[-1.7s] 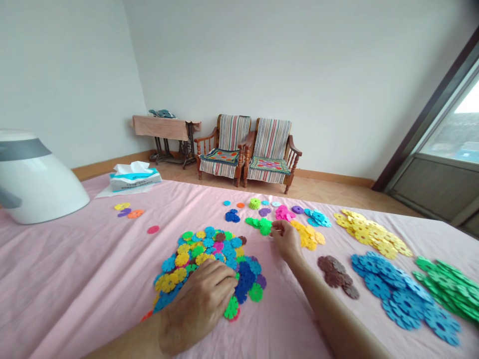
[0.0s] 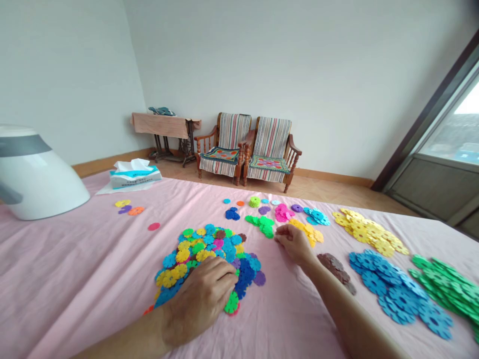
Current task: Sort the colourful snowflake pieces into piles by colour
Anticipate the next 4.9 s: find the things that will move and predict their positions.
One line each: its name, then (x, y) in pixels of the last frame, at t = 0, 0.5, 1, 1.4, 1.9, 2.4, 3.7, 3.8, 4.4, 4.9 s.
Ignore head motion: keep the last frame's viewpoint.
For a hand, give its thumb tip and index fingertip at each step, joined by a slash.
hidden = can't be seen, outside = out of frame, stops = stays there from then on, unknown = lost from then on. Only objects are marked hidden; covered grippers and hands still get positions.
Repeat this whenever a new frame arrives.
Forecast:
dark blue snowflake piece: hidden (249, 276) (254, 272) (251, 228) (235, 213) hidden hidden hidden hidden hidden
dark blue snowflake piece: hidden hidden hidden (245, 265) (245, 265) (247, 266) (240, 215) (239, 215) hidden hidden
right hand: (278, 237)/(277, 233) (249, 284)/(242, 272) (261, 272)/(259, 272) (257, 227)/(256, 229) (243, 214)/(239, 214) (252, 265)/(247, 260) (246, 219)/(243, 218) (244, 218)/(241, 216) (257, 270)/(252, 269) (254, 282)/(252, 288)

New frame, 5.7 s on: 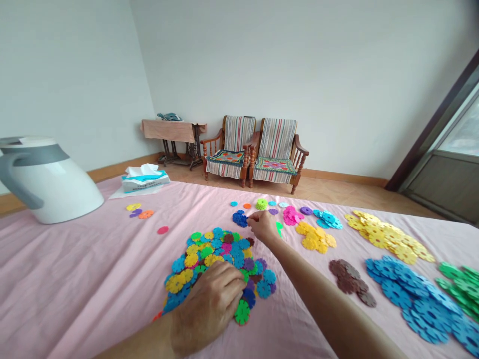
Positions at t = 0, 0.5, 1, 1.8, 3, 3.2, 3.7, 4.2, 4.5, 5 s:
dark blue snowflake piece: hidden hidden (254, 285) (257, 247) (248, 218) (248, 218) (248, 218) (248, 218) hidden hidden
brown snowflake piece: (250, 241) (250, 241) (250, 241) (250, 241) (250, 241) (250, 241) (250, 241) (254, 242) (259, 255) (259, 253)
left hand: (244, 290)/(251, 294) (244, 291)/(250, 293) (238, 283)/(249, 290) (238, 281)/(239, 301) (227, 270)/(236, 282) (222, 266)/(231, 277) (231, 274)/(235, 289) stops
right hand: (252, 221)/(249, 225) (251, 217)/(248, 221) (262, 294)/(253, 291) (265, 257)/(263, 257) (268, 280)/(260, 279) (256, 311)/(242, 303) (262, 255)/(253, 248) (259, 245)/(252, 243) (278, 252)/(274, 255) (264, 255)/(256, 249)

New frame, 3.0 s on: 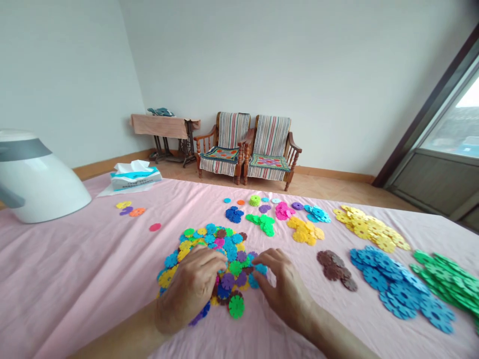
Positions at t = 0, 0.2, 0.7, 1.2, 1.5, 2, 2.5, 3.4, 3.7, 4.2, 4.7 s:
brown snowflake piece: (243, 236) (243, 236) (243, 236) (246, 237) (251, 249) (251, 247) (275, 247) hidden hidden hidden hidden
light blue snowflake piece: (260, 269) (260, 269) (260, 269) (260, 269) (260, 269) (260, 269) (260, 269) (261, 268) (262, 268) (266, 268) (248, 279)
left hand: (219, 263)/(227, 274) (214, 259)/(223, 270) (223, 266)/(226, 280) (223, 267)/(226, 281) (223, 266)/(227, 280) (223, 266)/(228, 279) (222, 267)/(226, 280) (222, 268)/(226, 281) (222, 268)/(227, 280) (222, 268)/(226, 282) (241, 284)/(244, 275)
right hand: (258, 272)/(252, 271) (247, 301)/(234, 294) (254, 249)/(245, 242) (251, 239)/(244, 237) (269, 245)/(266, 249) (255, 249)/(248, 243) (280, 248)/(278, 249) (266, 275)/(255, 266) (266, 268)/(259, 272) (269, 265)/(263, 265) (247, 275)/(252, 276)

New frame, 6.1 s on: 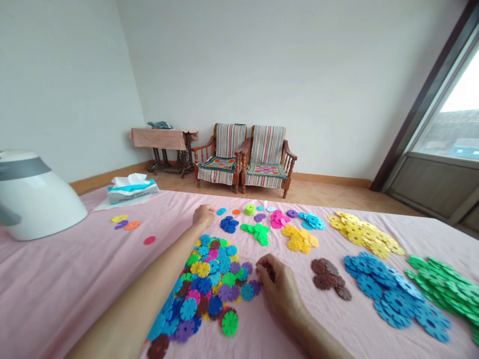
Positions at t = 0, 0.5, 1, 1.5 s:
left hand: (216, 213)/(214, 211) (228, 252)/(231, 255) (248, 300)/(256, 293) (249, 280)/(251, 292)
right hand: (259, 267)/(257, 273) (266, 255)/(266, 261) (265, 257)/(265, 263) (264, 258)/(264, 264)

